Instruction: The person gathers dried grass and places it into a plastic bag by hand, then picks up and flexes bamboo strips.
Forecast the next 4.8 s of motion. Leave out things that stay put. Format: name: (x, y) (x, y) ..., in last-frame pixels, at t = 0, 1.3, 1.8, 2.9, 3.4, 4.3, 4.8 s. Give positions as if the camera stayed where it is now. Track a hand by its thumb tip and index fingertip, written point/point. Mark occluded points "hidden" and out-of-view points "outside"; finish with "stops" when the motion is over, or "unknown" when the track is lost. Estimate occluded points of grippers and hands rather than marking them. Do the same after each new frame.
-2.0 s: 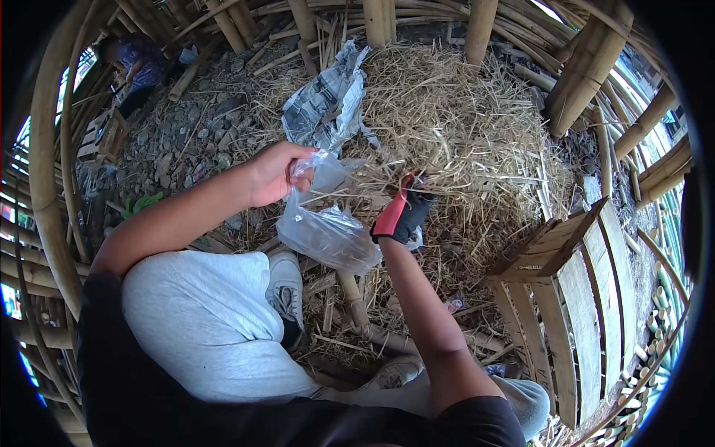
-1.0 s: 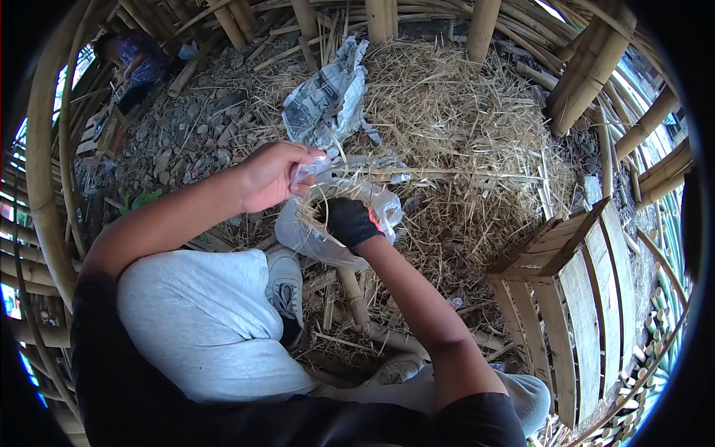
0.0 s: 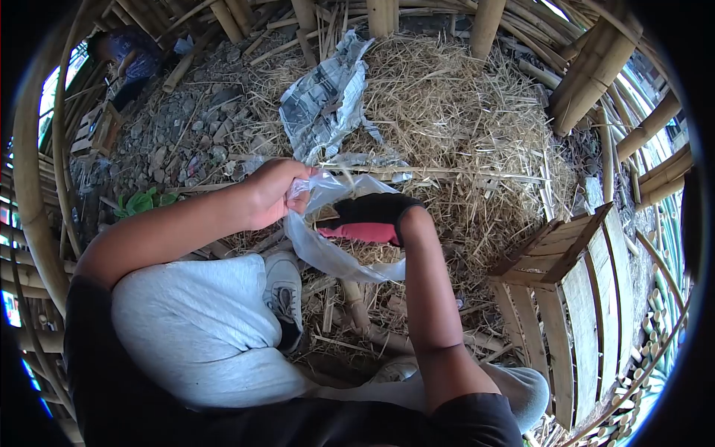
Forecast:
clear plastic bag: (341, 232) (338, 225) (331, 228) (349, 240) (359, 238) (342, 228) (341, 230)
handful of dried grass: (333, 218) (350, 219) (346, 232) (360, 235) (355, 233) (341, 229) (341, 229)
left hand: (310, 171)/(319, 178) (320, 165)/(325, 173) (307, 168)/(313, 173) (329, 227)/(312, 240) (338, 223)/(331, 233) (305, 172)/(298, 185) (301, 174)/(297, 188)
right hand: (336, 229)/(341, 213) (307, 233)/(323, 211) (306, 253)/(314, 241) (300, 244)/(313, 219) (301, 237)/(312, 217) (412, 282)/(419, 281) (416, 269)/(414, 270)

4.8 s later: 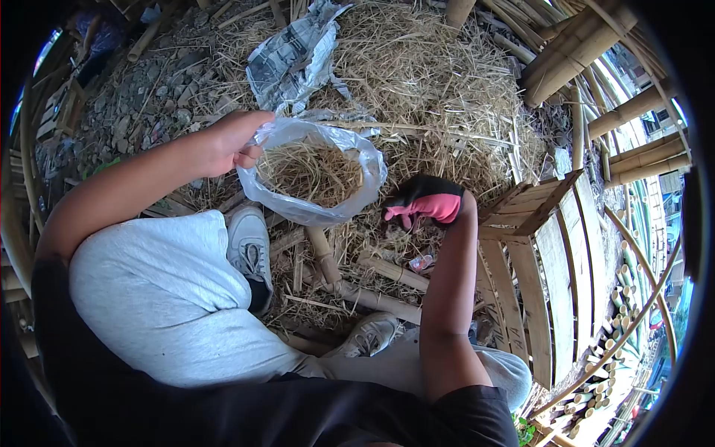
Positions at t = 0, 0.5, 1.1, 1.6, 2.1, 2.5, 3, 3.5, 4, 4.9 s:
clear plastic bag: (313, 173) (312, 170) (303, 170) (311, 170) (318, 171) (319, 169) (319, 171) (305, 173) (325, 164) (339, 150)
tuft of dried grass with a dark stalk: hidden hidden hidden hidden hidden (445, 145) (548, 117) (318, 154) stops
left hand: (272, 116)/(268, 131) (278, 117)/(273, 130) (271, 109)/(269, 121) (275, 108)/(272, 118) (281, 109)/(278, 123) (279, 112)/(278, 124) (280, 111)/(280, 122) (291, 96)/(288, 111) (276, 92)/(275, 106) (274, 84)/(271, 92)
right hand: (391, 212)/(388, 215) (426, 77)/(377, 83) (291, 189)/(308, 161) (395, 174)/(416, 166) (366, 219)/(368, 218) (438, 159)/(434, 155) (551, 139)/(542, 124) (297, 177)/(294, 170) (407, 122)/(390, 106) (432, 155)/(449, 153)

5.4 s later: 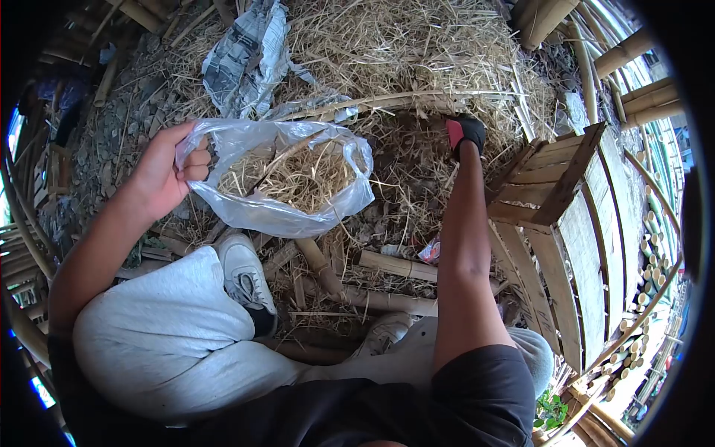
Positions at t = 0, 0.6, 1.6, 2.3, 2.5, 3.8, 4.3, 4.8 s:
thin bamboo strip: (397, 96) (387, 104) (370, 33) (323, 42) (326, 34) (325, 29) (279, 43) (286, 37)
left hand: (196, 121)/(189, 134) (201, 141)/(206, 157) (135, 80)/(129, 8) (93, 72)/(83, 116) (94, 55)/(80, 117) (53, 72)/(101, 72) (102, 40)/(165, 17) (101, 33)/(156, 18)
right hand: (447, 119)/(458, 122) (377, 118)/(372, 101) (416, 32)/(400, 19) (420, 88)/(442, 43) (326, 46)/outside (339, 39)/outside (267, 55)/(270, 16) (459, 15)/outside

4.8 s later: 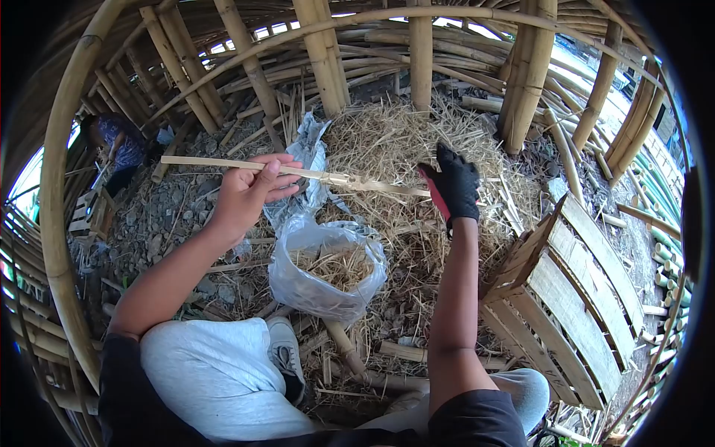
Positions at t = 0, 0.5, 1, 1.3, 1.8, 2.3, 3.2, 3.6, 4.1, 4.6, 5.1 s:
thin bamboo strip: (337, 179) (337, 185) (341, 185) (340, 184) (335, 178) (311, 173) (273, 153) (305, 151) (287, 212) (251, 202) (187, 213)
left hand: (275, 159)/(290, 160) (297, 181)/(311, 183) (283, 173)/(300, 178) (286, 174)/(301, 177) (260, 158)/(277, 163) (223, 149)/(230, 160) (121, 121)/(130, 116) (180, 154)/(149, 151) (182, 216)/(182, 213) (144, 244)/(146, 245) (180, 248)/(182, 247)
right hand: (428, 163)/(437, 145) (336, 198)/(337, 176) (440, 161)/(459, 147) (377, 198)/(380, 169) (381, 197)/(385, 176) (354, 191)/(362, 186) (438, 209)/(439, 207) (463, 207)/(463, 206) (437, 205)/(437, 203) (428, 192)/(427, 187) (409, 195)/(412, 192)

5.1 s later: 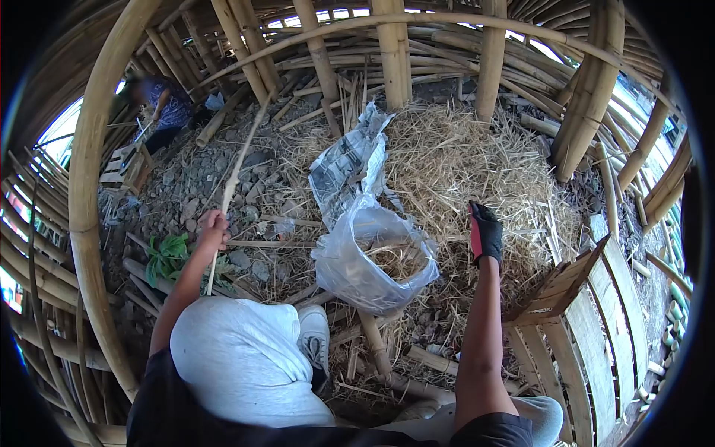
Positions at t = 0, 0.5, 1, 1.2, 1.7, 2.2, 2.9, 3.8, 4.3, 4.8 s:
clear plastic bag: (375, 259) (375, 259) (375, 259) (375, 259) (375, 259) (374, 251) (364, 334) (375, 348) stops
thin bamboo strip: (234, 182) (306, 149) (347, 129) stops
wide bamboo strip: hidden hidden hidden hidden hidden (435, 248) (452, 240) (433, 239) (449, 205) (401, 210)
torn newspaper scrap: hidden hidden hidden hidden hidden hidden (401, 231) (397, 229) (402, 223) (414, 204)
left hand: (224, 218)/(227, 218) (298, 167)/(297, 163) (336, 199)/(332, 193) (347, 208)/(346, 196) (381, 262)/(402, 233) (369, 247)/(389, 215) (347, 311)/(355, 317) (358, 302)/(368, 305) (352, 255)/(363, 241) (313, 219)/(312, 207)
right hand: (474, 207)/(475, 204) (477, 213)/(478, 212) (478, 214)/(481, 213) (471, 221)/(474, 224) (435, 247)/(444, 232) (456, 247)/(461, 239) (473, 239)/(472, 235) (420, 232)/(417, 243) (450, 196)/(448, 208) (380, 198)/(371, 209)

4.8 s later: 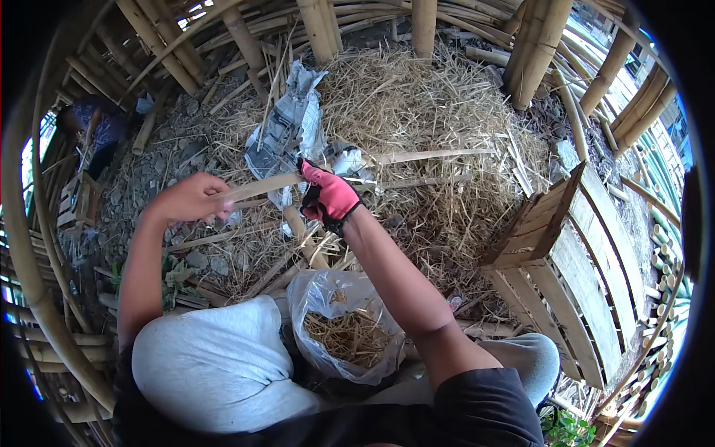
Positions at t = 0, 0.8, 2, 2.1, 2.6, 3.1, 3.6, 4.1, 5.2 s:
wide bamboo strip: (335, 170) (367, 114) (294, 98) (288, 86) (255, 105) (204, 123) (224, 114) (220, 120) (289, 52)
torn newspaper scrap: (344, 162) (363, 167) (432, 186) stops
left hand: (233, 208)/(234, 193) (185, 100)/(213, 95) (86, 83)/(121, 61) (125, 70)/(159, 49) (119, 58)/(146, 43) (80, 82)/(103, 65) (161, 65)/(166, 65) (140, 70)/(133, 73) (227, 103)/(204, 65)
right hand: (307, 163)/(300, 177) (379, 182)/(380, 185) (458, 150)/(452, 138) (452, 143)/(447, 129) (373, 144)/(373, 128) (394, 191)/(404, 156) (327, 160)/(331, 144) (386, 196)/(390, 189) (421, 174)/(426, 182)

